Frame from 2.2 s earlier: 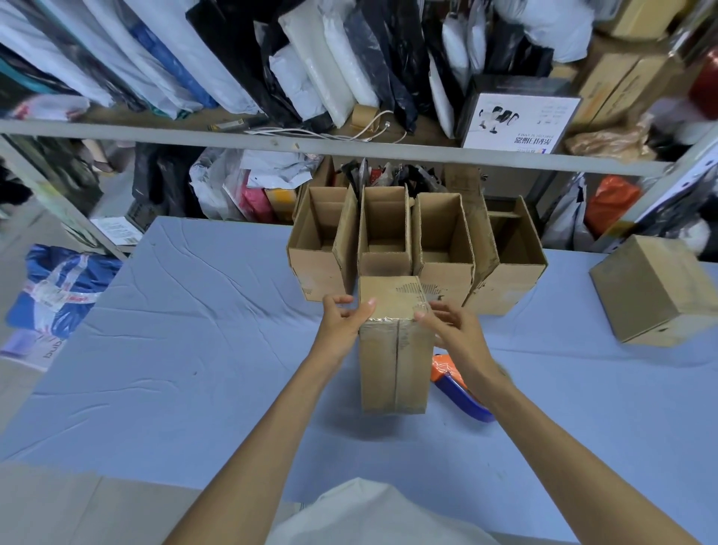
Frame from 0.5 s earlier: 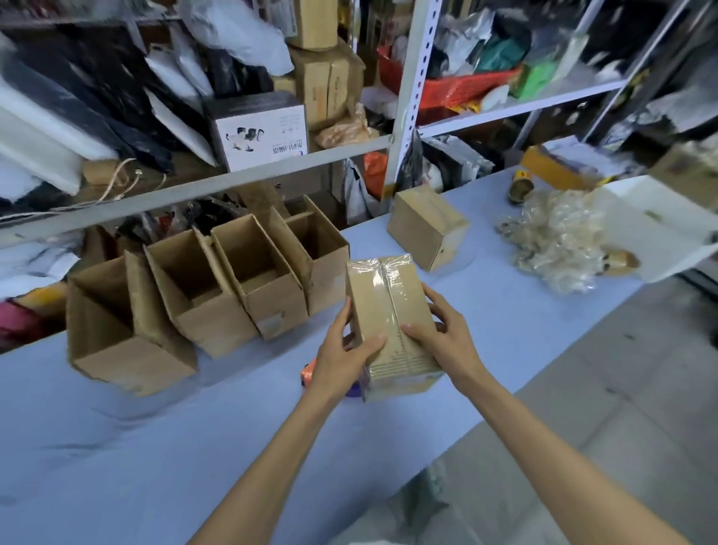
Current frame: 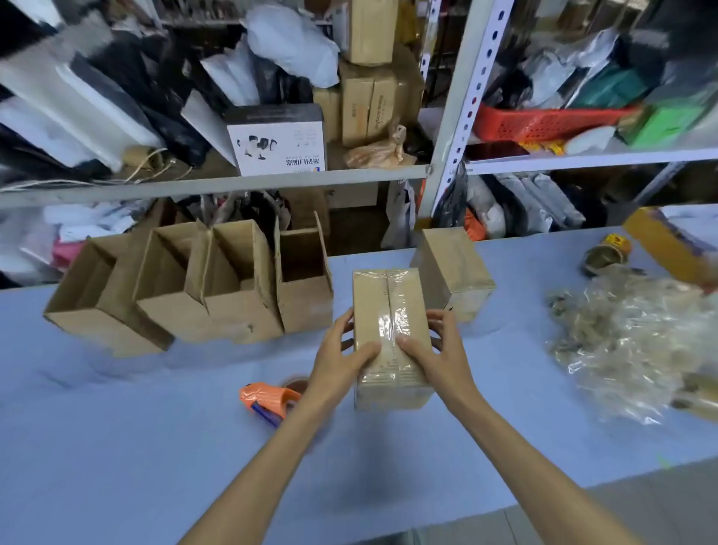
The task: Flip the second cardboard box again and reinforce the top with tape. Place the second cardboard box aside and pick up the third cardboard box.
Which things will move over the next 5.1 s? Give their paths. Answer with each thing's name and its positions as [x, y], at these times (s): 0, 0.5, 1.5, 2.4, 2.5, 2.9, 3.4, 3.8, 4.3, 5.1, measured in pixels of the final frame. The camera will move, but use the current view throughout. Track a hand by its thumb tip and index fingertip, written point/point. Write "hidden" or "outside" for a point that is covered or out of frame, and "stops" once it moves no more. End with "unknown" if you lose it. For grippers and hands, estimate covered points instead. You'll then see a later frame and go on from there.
taped cardboard box: [392, 337] [394, 312] [389, 278] stops
brown cardboard box with flaps: [304, 275] [304, 275] [304, 275] [305, 268] [308, 270] [312, 286] [272, 342] [174, 375] [142, 395] [149, 406]
left hand: [381, 342]/[364, 309] [399, 310]/[372, 282] [395, 282]/[372, 247] [328, 293]/[317, 275] [317, 293]/[323, 286] [281, 338]/[296, 325] [192, 369]/[207, 351] [82, 357]/[78, 338] [67, 405]/[48, 364] [80, 407]/[69, 391]
right hand: [399, 339]/[417, 315] [412, 305]/[423, 279] [400, 281]/[408, 258] [395, 289]/[401, 279] [395, 288]/[397, 276] [364, 285]/[368, 261] [303, 315]/[316, 282] [207, 338]/[225, 320] [176, 363]/[175, 339] [166, 382]/[180, 369]

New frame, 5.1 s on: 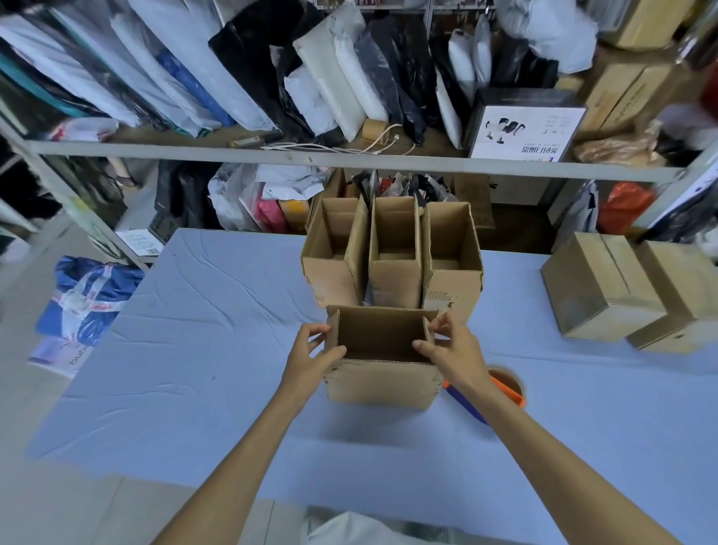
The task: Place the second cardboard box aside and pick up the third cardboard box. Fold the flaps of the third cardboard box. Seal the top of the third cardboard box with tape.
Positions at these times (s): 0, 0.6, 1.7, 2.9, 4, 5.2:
brown cardboard box with flaps: [383, 357] [382, 359] [381, 364] [388, 363] [389, 365] [418, 379]
orange and blue tape dispenser: [489, 392] [489, 392] [489, 392] [489, 392] [489, 392] [491, 340]
left hand: [343, 344]/[331, 328] [348, 351]/[347, 344] [345, 366]/[341, 337] [361, 344]/[342, 325] [365, 346]/[347, 335] [392, 353]/[362, 338]
right hand: [415, 341]/[430, 332] [425, 343]/[413, 336] [421, 361]/[423, 349] [422, 351]/[440, 347] [453, 353]/[461, 344] [484, 369]/[496, 326]

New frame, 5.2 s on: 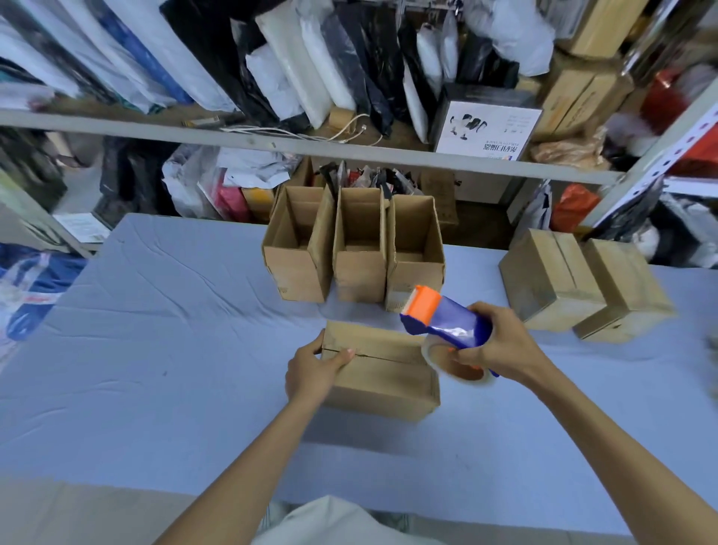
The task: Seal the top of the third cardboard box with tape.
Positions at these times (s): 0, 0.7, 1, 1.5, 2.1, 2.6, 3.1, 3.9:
orange and blue tape dispenser: [450, 330] [396, 345] [396, 347] [383, 348] [406, 342] [399, 349] [398, 348] [394, 346]
left hand: [354, 344]/[324, 330] [346, 322]/[354, 328] [356, 332]/[360, 334] [345, 331]/[343, 333] [304, 341]/[311, 346] [306, 341]/[312, 342] [311, 359]/[318, 352] [290, 357]/[292, 334]
right hand: [442, 359]/[455, 317] [395, 367]/[392, 315] [395, 372]/[394, 319] [373, 367]/[383, 317] [394, 361]/[396, 311] [385, 359]/[388, 312] [380, 358]/[386, 311] [379, 355]/[383, 311]

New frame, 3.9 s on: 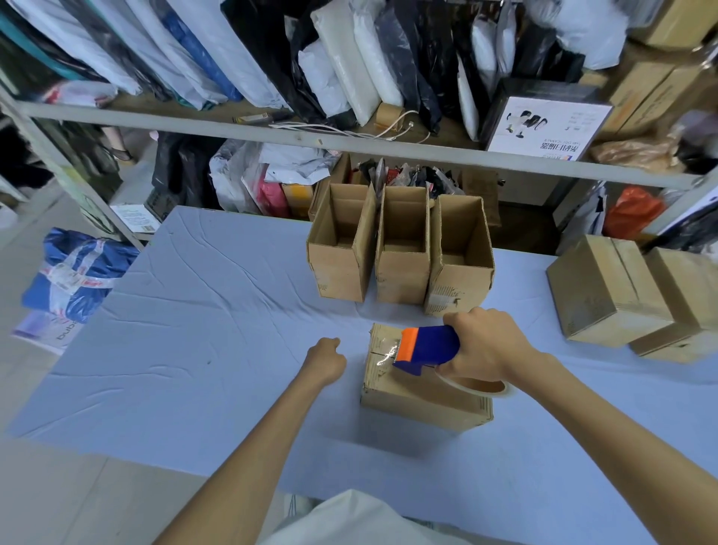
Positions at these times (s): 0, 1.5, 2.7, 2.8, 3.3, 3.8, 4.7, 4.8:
brown cardboard box with flaps: [426, 379] [394, 374] [400, 368] [399, 367] [406, 370] [369, 364] [365, 356] [367, 356]
orange and blue tape dispenser: [442, 353] [407, 348] [469, 355] [496, 363] [502, 376] [452, 364] [505, 366] [506, 372]
left hand: [332, 355]/[332, 332] [344, 345]/[338, 339] [354, 338]/[346, 338] [351, 337]/[344, 337] [359, 340]/[353, 338] [320, 340]/[336, 327] [401, 355]/[404, 346] [400, 356]/[404, 347]
right hand: [427, 361]/[431, 316] [395, 359]/[403, 318] [455, 373]/[457, 323] [483, 380]/[484, 335] [494, 398]/[499, 360] [440, 381]/[445, 337] [494, 390]/[498, 353] [500, 394]/[507, 362]

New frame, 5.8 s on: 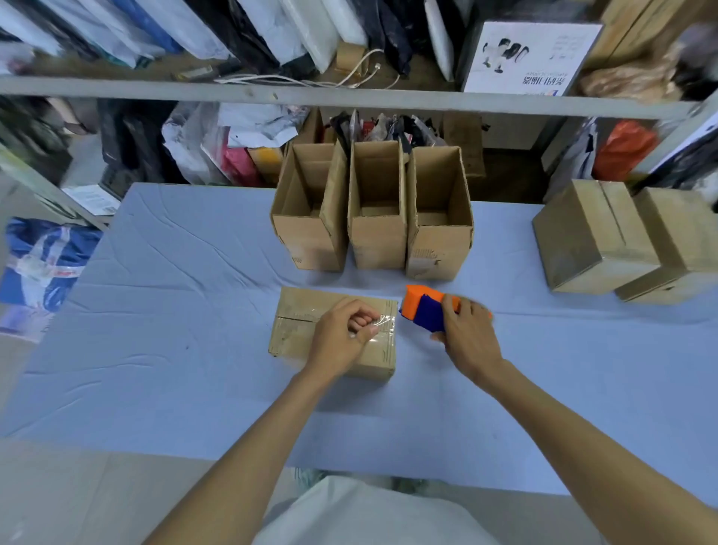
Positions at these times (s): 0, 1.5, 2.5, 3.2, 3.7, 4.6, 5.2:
brown cardboard box with flaps: [333, 333] [336, 336] [334, 338] [334, 332] [352, 331] [353, 359] [353, 358]
orange and blue tape dispenser: [441, 314] [449, 341] stops
left hand: [374, 329]/[377, 319] [305, 316]/[277, 311] [281, 318]/[275, 327] [275, 295]/[278, 298] [313, 339]/[295, 315] [336, 362]/[314, 311] [338, 362]/[310, 315]
right hand: [445, 350]/[454, 319] [386, 324]/[391, 344] [379, 313]/[398, 336] [379, 309]/[399, 341] [365, 306]/[396, 291] [369, 354]/[389, 310] [368, 365]/[395, 316]

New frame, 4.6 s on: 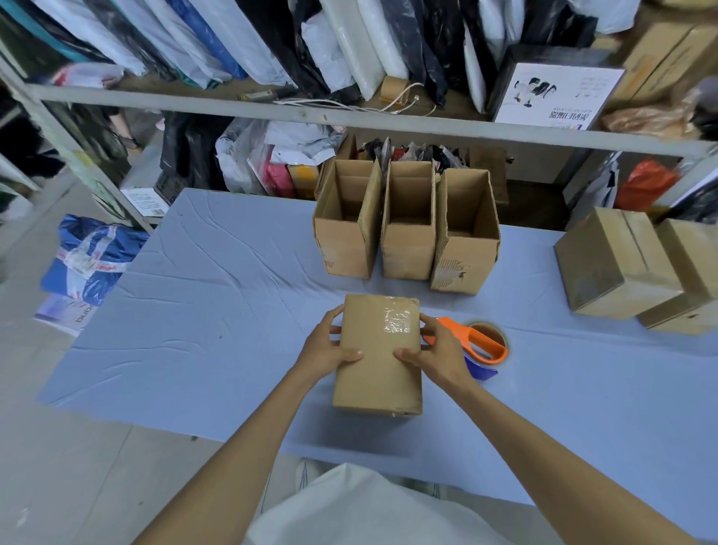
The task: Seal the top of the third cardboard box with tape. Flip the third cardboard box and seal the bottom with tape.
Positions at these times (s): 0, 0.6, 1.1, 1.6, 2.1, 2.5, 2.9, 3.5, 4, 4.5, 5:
brown cardboard box with flaps: [379, 355] [379, 355] [371, 356] [355, 356] [339, 356] stops
orange and blue tape dispenser: [471, 345] [471, 345] [471, 345] [464, 339] [445, 301] [426, 304] [421, 328] [422, 321] [421, 303] [419, 292] [437, 294]
left hand: [365, 355]/[346, 307] [365, 356]/[341, 311] [391, 359]/[331, 310] [374, 357]/[314, 312] [373, 327]/[367, 281] [379, 309]/[391, 301] [374, 308]/[375, 308] [374, 310]/[381, 305] [382, 301]/[381, 298] [379, 288]/[379, 288] [350, 290]/[357, 290]
right hand: [396, 350]/[416, 312] [394, 360]/[421, 318] [396, 363]/[409, 330] [454, 365]/[468, 347] [448, 329]/[447, 317] [431, 336]/[434, 312] [423, 353]/[424, 310] [410, 341]/[429, 315] [411, 327]/[420, 291] [412, 317]/[418, 282] [436, 327]/[435, 289]

